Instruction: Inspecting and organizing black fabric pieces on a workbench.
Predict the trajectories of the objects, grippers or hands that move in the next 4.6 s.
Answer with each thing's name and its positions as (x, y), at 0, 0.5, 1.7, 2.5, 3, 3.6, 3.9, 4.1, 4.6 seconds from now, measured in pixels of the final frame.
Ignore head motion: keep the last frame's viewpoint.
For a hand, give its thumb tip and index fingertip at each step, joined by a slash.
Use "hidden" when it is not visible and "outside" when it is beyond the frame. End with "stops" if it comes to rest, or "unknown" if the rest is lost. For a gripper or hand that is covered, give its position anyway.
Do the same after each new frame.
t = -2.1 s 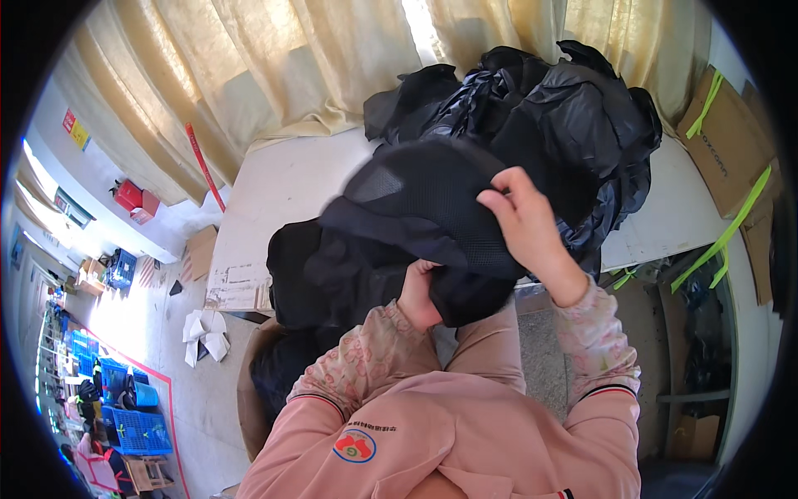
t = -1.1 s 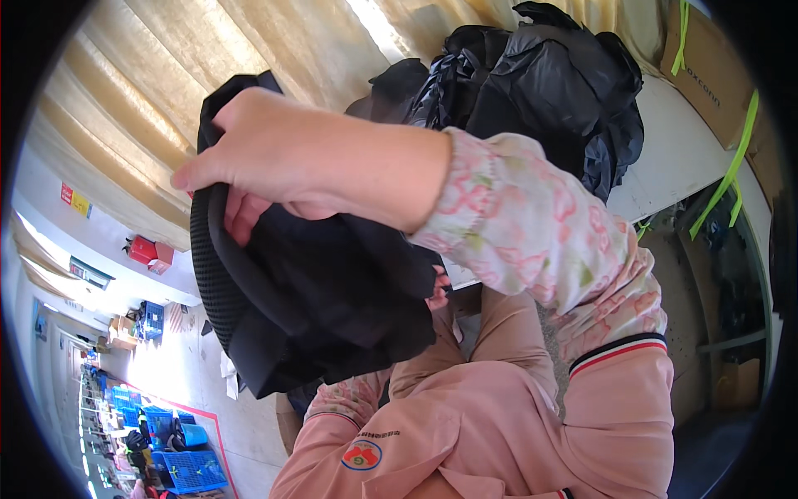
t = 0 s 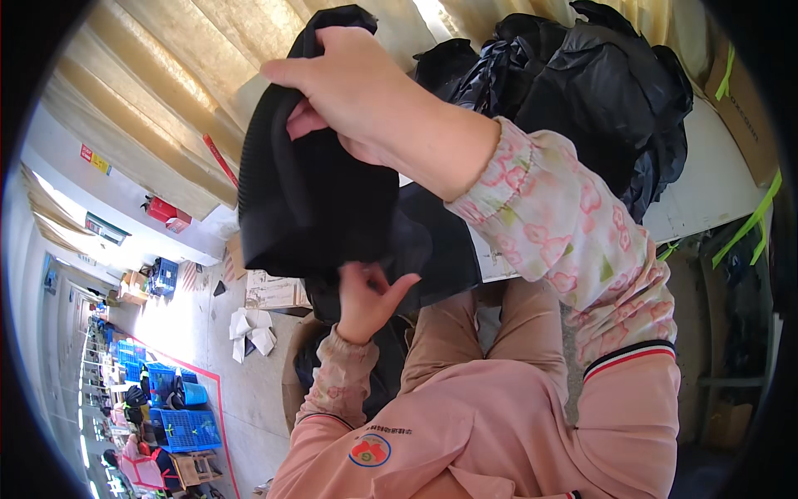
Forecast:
black fabric piece with shiny lining: (318, 187) (310, 221) (481, 103) (462, 87) stops
black fabric piece with mesh panel: hidden hidden (506, 185) (457, 231) (532, 201) (481, 245) (516, 265) (544, 250) (480, 268)
left hand: (404, 278)/(377, 254) (379, 254)/(407, 248) (424, 228)/(451, 234) (442, 189)/(471, 191) (385, 211)/(383, 172) (431, 193)/(443, 185) (465, 225)/(483, 218) (476, 323)/(503, 282) (424, 243)/(457, 222)
right hand: (263, 66)/(282, 75) (218, 69)/(244, 62) (528, 143)/(528, 114) (538, 196)/(531, 170) (549, 184)/(562, 156) (514, 252)/(515, 243) (560, 186)/(570, 173) (589, 115)/(604, 106) (536, 231)/(530, 202)

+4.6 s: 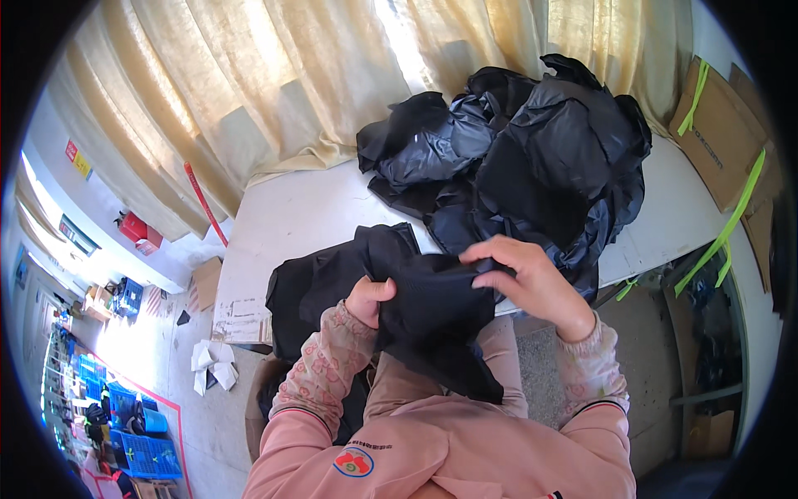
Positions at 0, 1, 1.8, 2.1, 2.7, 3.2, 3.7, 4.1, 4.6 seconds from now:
black fabric piece with mesh panel: (436, 312) (415, 301) (476, 205) (448, 209) (425, 284) (353, 295) (355, 241) (331, 275) (340, 281)
left hand: (386, 289)/(417, 270) (352, 236)/(364, 217) (421, 336)/(433, 304) (442, 292)/(463, 284) (296, 256)/(328, 254) (382, 268)/(390, 262) (325, 298)/(337, 288) (242, 295)/(242, 285) (396, 321)/(384, 287)
right hand: (488, 278)/(483, 253) (481, 260)/(485, 238) (551, 123)/(533, 126) (531, 149)/(523, 152) (538, 215)/(537, 216) (229, 226)/(275, 162) (272, 116)/(299, 84) (409, 255)/(416, 232) (418, 270)/(421, 265)

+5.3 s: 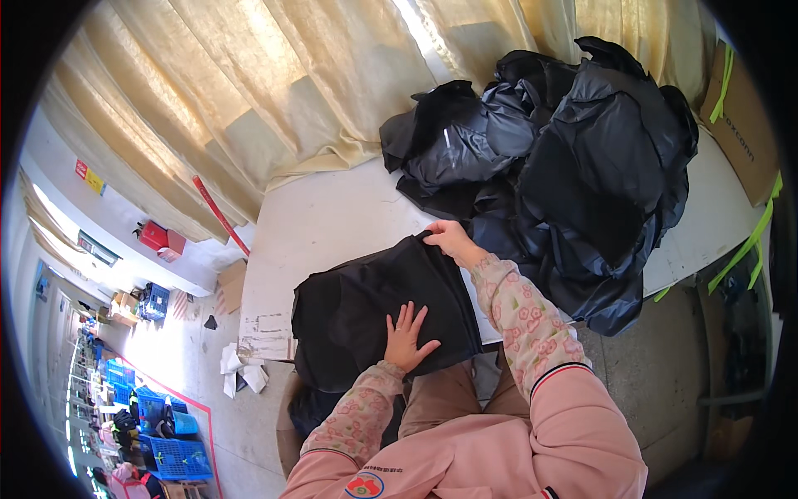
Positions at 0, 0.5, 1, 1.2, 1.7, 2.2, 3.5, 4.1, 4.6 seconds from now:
black fabric piece with mesh panel: (380, 309) (410, 338) stops
black fabric piece with mesh panel: (596, 162) (596, 162) (592, 163) (589, 178) (530, 270) (483, 332) (516, 349) (481, 338) (492, 342)
right hand: (425, 239)/(423, 233) (434, 314)/(431, 283) (626, 222)/(643, 222) (600, 231)/(596, 224) (500, 354)/(493, 353) (535, 362)/(500, 274) (592, 298)/(596, 269) (536, 327)/(549, 284) (551, 317)/(561, 298)

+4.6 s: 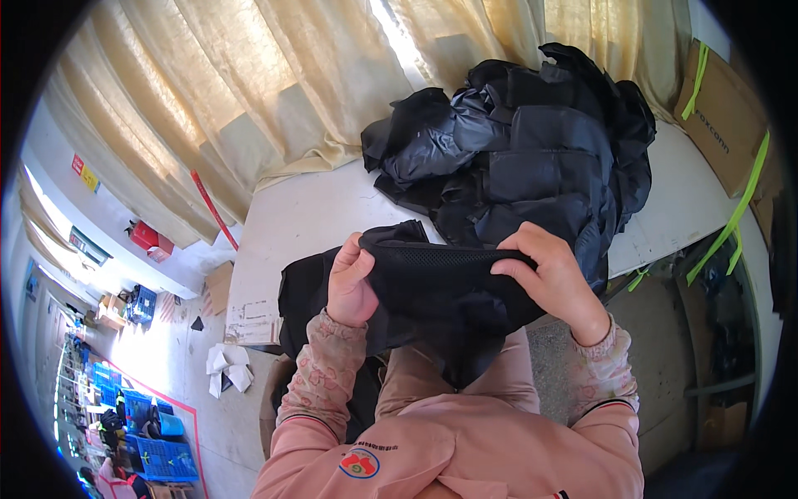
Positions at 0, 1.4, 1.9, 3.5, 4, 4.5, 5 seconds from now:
black fabric piece with mesh panel: (449, 299) (473, 232) (458, 282) (355, 288) (330, 288) stops
black fabric piece with mesh panel: (536, 222) (536, 222) (536, 222) (536, 222) (536, 222) (560, 235) (490, 271)
left hand: (374, 252)/(377, 229) (448, 280)/(483, 282) (434, 299)/(456, 303) (272, 294)/(266, 285) (433, 338)/(423, 300) (425, 322)/(419, 289) (449, 269)/(448, 241)
right hand: (495, 268)/(503, 251) (518, 149)/(483, 143) (507, 227)/(511, 219) (423, 271)/(427, 236) (458, 270)/(462, 250) (564, 234)/(577, 217) (433, 347)/(428, 326)

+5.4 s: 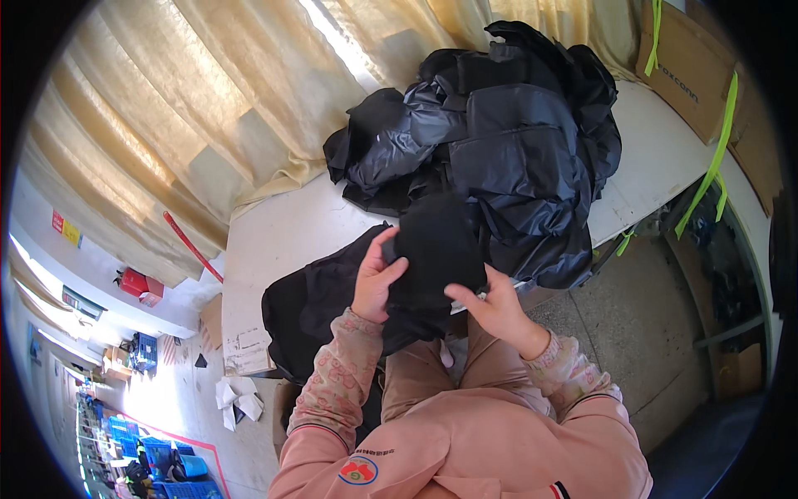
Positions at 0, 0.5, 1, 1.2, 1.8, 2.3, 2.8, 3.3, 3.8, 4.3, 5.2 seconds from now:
black fabric piece with mesh panel: (436, 256) (415, 258) (409, 224) (432, 286) (430, 310) (422, 293) (419, 300) (418, 295) (435, 296) (427, 202) (404, 263)
left hand: (408, 262)/(396, 227) (393, 262)/(390, 230) (360, 251)/(356, 225) (400, 280)/(406, 254) (395, 312)/(404, 273) (355, 305)/(374, 280) (390, 267)/(409, 245) (357, 244)/(376, 256) (393, 270)/(396, 264) (444, 333)/(435, 306) (280, 284)/(297, 277)
right hand: (448, 291)/(451, 257) (404, 285)/(422, 247) (443, 250)/(446, 252) (484, 207)/(482, 199) (467, 230)/(462, 200) (493, 205)/(475, 200) (416, 269)/(413, 232) (446, 283)/(444, 249) (453, 276)/(460, 258) (451, 112)/(448, 123) (501, 170)/(491, 166)

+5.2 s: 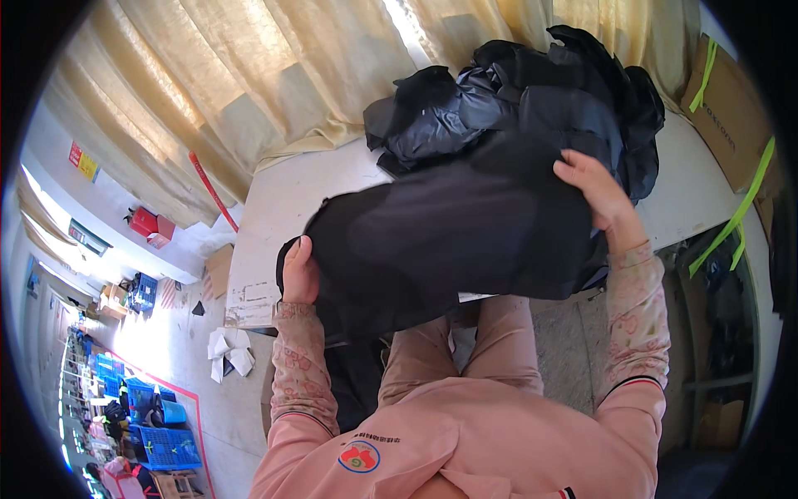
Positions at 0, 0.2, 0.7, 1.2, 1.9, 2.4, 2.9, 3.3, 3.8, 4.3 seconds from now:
black fabric piece with mesh panel: (443, 237) (437, 192) (334, 261) (350, 179) (402, 161) (353, 216) (363, 215) (362, 269) stops
left hand: (303, 239)/(322, 235) (349, 234)/(360, 233) (416, 287)/(434, 288) (355, 262)/(331, 248) (324, 249)/(319, 249) (410, 283)/(418, 274) (256, 274)/(256, 260) (307, 283)/(290, 265) unknown
right hand: (553, 165)/(542, 160) (482, 135)/(461, 103) (235, 144)/(275, 96) (307, 69)/(343, 48) (447, 71)/(450, 79) (266, 102)/(294, 68) (415, 150)/(410, 108) (427, 261)/(440, 238) (457, 223)/(464, 202) (541, 181)/(557, 172)

